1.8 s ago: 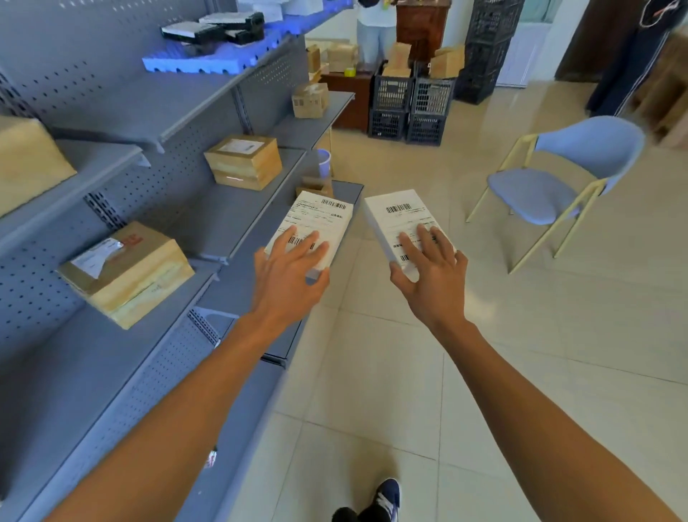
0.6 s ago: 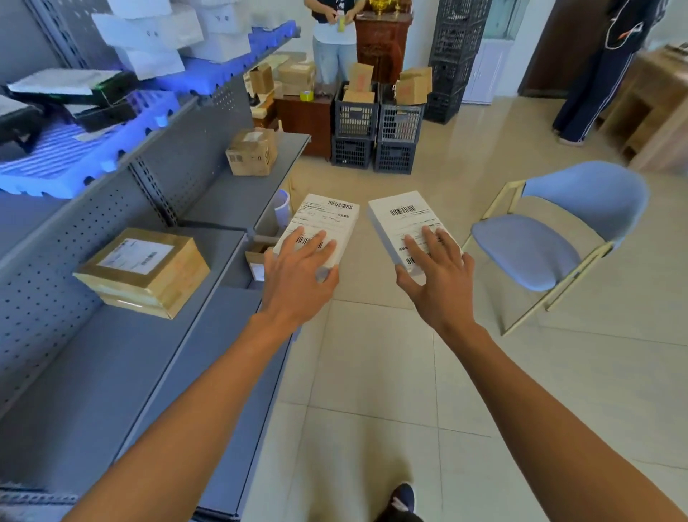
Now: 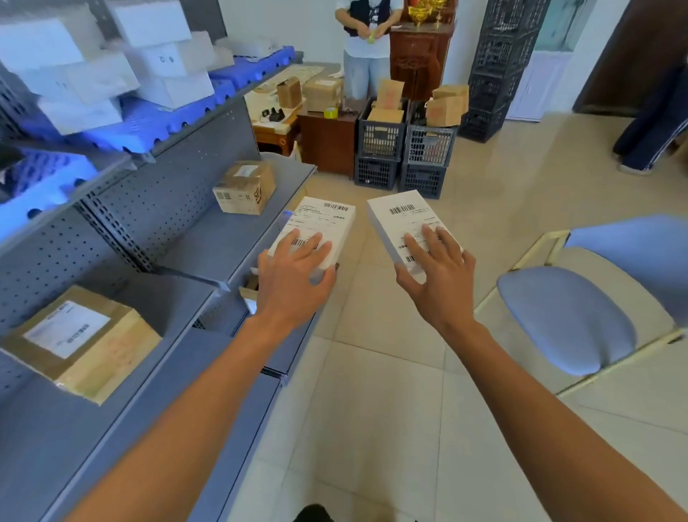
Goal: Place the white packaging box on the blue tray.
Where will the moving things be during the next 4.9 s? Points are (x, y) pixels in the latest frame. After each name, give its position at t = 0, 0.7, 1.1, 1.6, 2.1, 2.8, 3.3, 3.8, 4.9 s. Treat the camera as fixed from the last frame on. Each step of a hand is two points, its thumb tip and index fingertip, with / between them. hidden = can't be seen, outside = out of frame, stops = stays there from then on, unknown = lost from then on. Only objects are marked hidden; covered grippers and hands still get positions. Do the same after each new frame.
white box with barcode label: (314, 234) (293, 102) (286, 50) (245, 16) (212, 18) (230, 23) (245, 22) (260, 16) hidden
white box with barcode label: (410, 228) (362, 106) (343, 53) (293, 17) (255, 15) (261, 12) (276, 11) (287, 9) hidden
left hand: (330, 267)/(326, 247) (307, 126)/(302, 115) (301, 74)/(292, 61) (262, 39)/(251, 29) (228, 33)/(215, 26) (239, 30)/(231, 36) (258, 40)/(238, 28) (276, 44)/(260, 40) (363, 234)/(338, 259)
right hand: (402, 265)/(411, 241) (360, 133)/(366, 116) (344, 76)/(345, 64) (299, 41)/(293, 26) (265, 29)/(255, 16) (270, 28)/(258, 16) (280, 34)/(265, 22) (291, 42)/(280, 27) (321, 208)/(290, 214)

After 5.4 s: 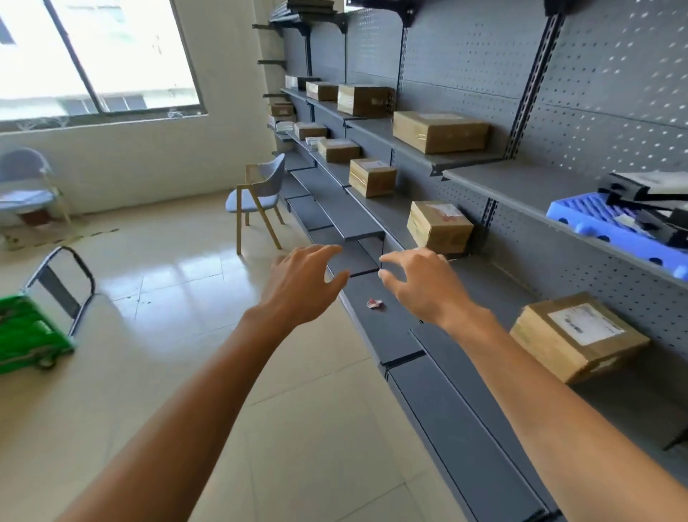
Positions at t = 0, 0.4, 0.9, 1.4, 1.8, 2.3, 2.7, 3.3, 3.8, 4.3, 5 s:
left hand: (350, 269)/(340, 244) (284, 242)/(275, 225) (236, 198)/(231, 187) (241, 171)/(238, 164) (248, 160)/(244, 155) (230, 143)/(228, 140) (240, 137)/(239, 133) (254, 127)/(254, 125) (263, 122)/(264, 120) (284, 126)/(286, 124) (301, 133)/(305, 130)
right hand: (383, 268)/(382, 253) (312, 234)/(312, 224) (261, 199)/(264, 189) (268, 175)/(270, 168) (268, 160)/(270, 156) (248, 142)/(250, 139) (258, 137)/(262, 135) (269, 129)/(272, 127) (276, 125)/(281, 124) (295, 130)/(300, 130) (306, 138)/(311, 136)

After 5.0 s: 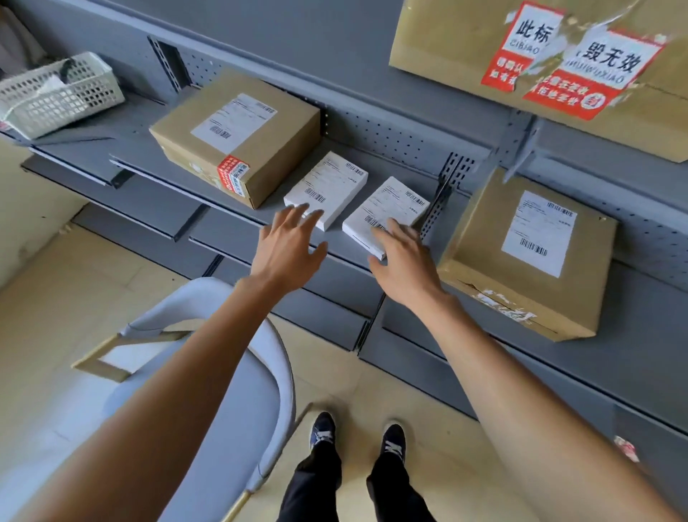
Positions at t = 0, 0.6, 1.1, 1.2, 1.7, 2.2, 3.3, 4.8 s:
small white box with shipping label: (326, 188) (329, 186) (326, 189) (325, 189) (319, 199) (314, 205) (556, 362) hidden
small white box with shipping label: (386, 215) (388, 211) (385, 213) (385, 214) (383, 221) (382, 224) outside hidden
left hand: (327, 240)/(320, 206) (329, 221)/(328, 189) (329, 227)/(324, 199) (327, 227)/(324, 199) (322, 236)/(318, 210) (319, 243)/(314, 214) (541, 449)/(557, 395) unknown
right hand: (374, 255)/(376, 229) (352, 238)/(362, 205) (345, 239)/(363, 220) (343, 240)/(363, 219) (349, 251)/(361, 230) (357, 253)/(366, 234) outside unknown

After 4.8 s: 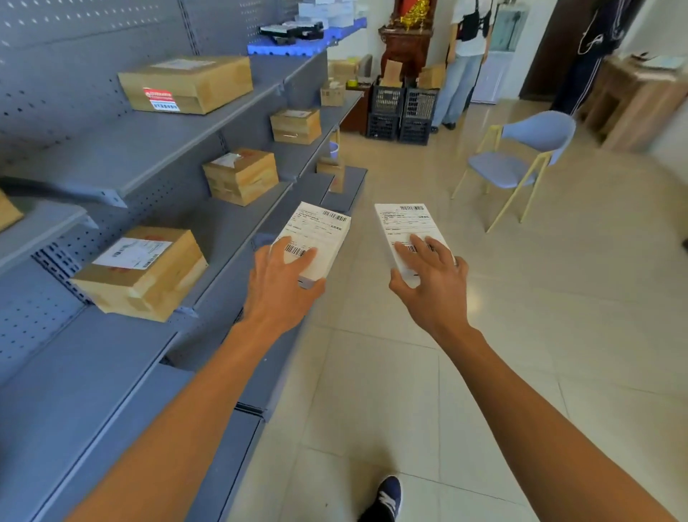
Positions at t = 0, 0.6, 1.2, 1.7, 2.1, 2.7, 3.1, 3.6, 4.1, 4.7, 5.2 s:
small white box with shipping label: (312, 241) (380, 168) (363, 115) (391, 102) (398, 82) (382, 55) (389, 41) (393, 15) outside outside outside
small white box with shipping label: (411, 239) (451, 171) (417, 118) (433, 106) (435, 87) (414, 59) (418, 45) (415, 22) (394, 3) outside outside
left hand: (321, 281)/(309, 250) (382, 197)/(374, 176) (366, 141)/(361, 126) (390, 123)/(388, 110) (400, 100)/(395, 90) (385, 69)/(379, 61) (391, 55)/(386, 46) (397, 27)/(390, 20) (382, 8)/(374, 1) outside outside
right hand: (395, 272)/(402, 247) (437, 196)/(442, 180) (408, 139)/(411, 128) (423, 124)/(427, 114) (427, 102)/(430, 94) (408, 71)/(410, 64) (413, 55)/(413, 51) (412, 33)/(412, 26) (393, 11)/(392, 7) outside outside

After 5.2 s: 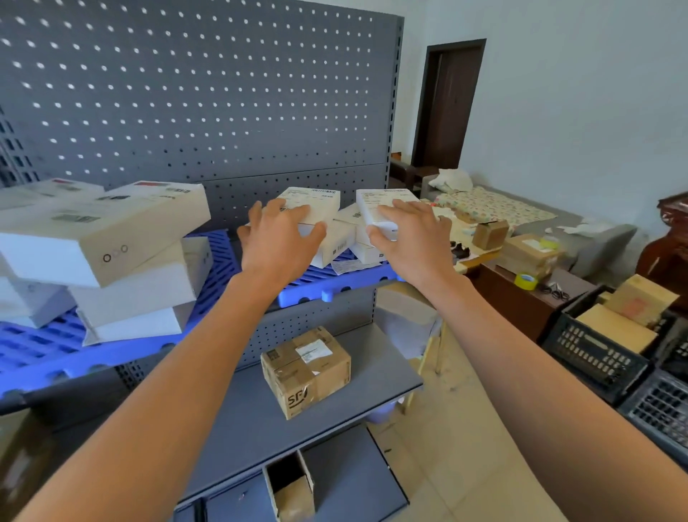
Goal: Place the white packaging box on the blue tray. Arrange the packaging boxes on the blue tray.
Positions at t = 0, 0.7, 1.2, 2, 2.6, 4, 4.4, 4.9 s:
small white box with shipping label: (307, 209) (293, 216) (293, 216) (293, 216) hidden hidden hidden hidden
left hand: (322, 223)/(305, 207) (301, 288)/(290, 255) outside outside outside outside outside outside
right hand: (373, 225)/(382, 204) (370, 275)/(374, 241) (99, 434)/(113, 362) outside outside outside outside outside

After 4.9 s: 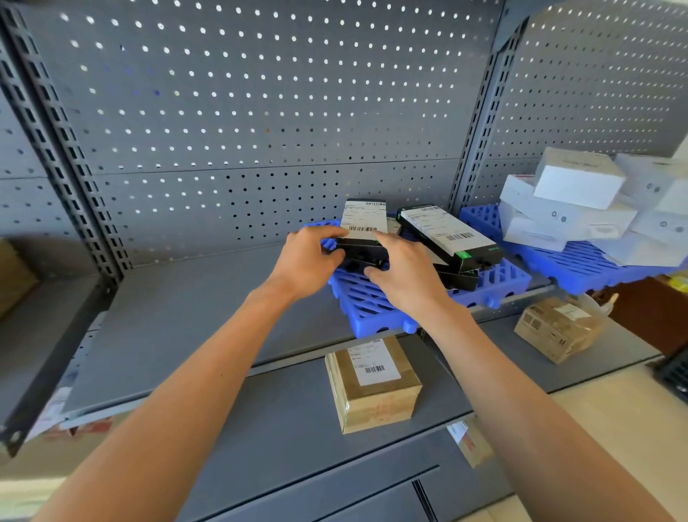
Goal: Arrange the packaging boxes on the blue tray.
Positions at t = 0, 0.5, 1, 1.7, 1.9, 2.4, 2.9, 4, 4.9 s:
flat black box with white label: (363, 223) (359, 232) (371, 233) (362, 235) (361, 234) (354, 233) (362, 236) stops
flat black box: (360, 259) (363, 274) (366, 277) (371, 280) (374, 281) (375, 281) (392, 282) stops
flat black box: (456, 276) (456, 276) (456, 276) (456, 276) (456, 276) (456, 276) (456, 276) (449, 273) (449, 262)
left hand: (335, 250)/(345, 231) (342, 269)/(348, 245) (336, 264)/(355, 246) (339, 277)/(347, 251) (339, 276)/(347, 252) (340, 278)/(346, 254) (363, 259)/(369, 241) (453, 272)/(448, 240) (447, 253)/(453, 234)
right hand: (369, 265)/(369, 235) (381, 269)/(376, 236) (389, 267)/(386, 240) (394, 267)/(383, 241) (396, 263)/(384, 238) (394, 262)/(378, 236) (421, 245)/(407, 221) (485, 276)/(480, 246) (490, 262)/(495, 224)

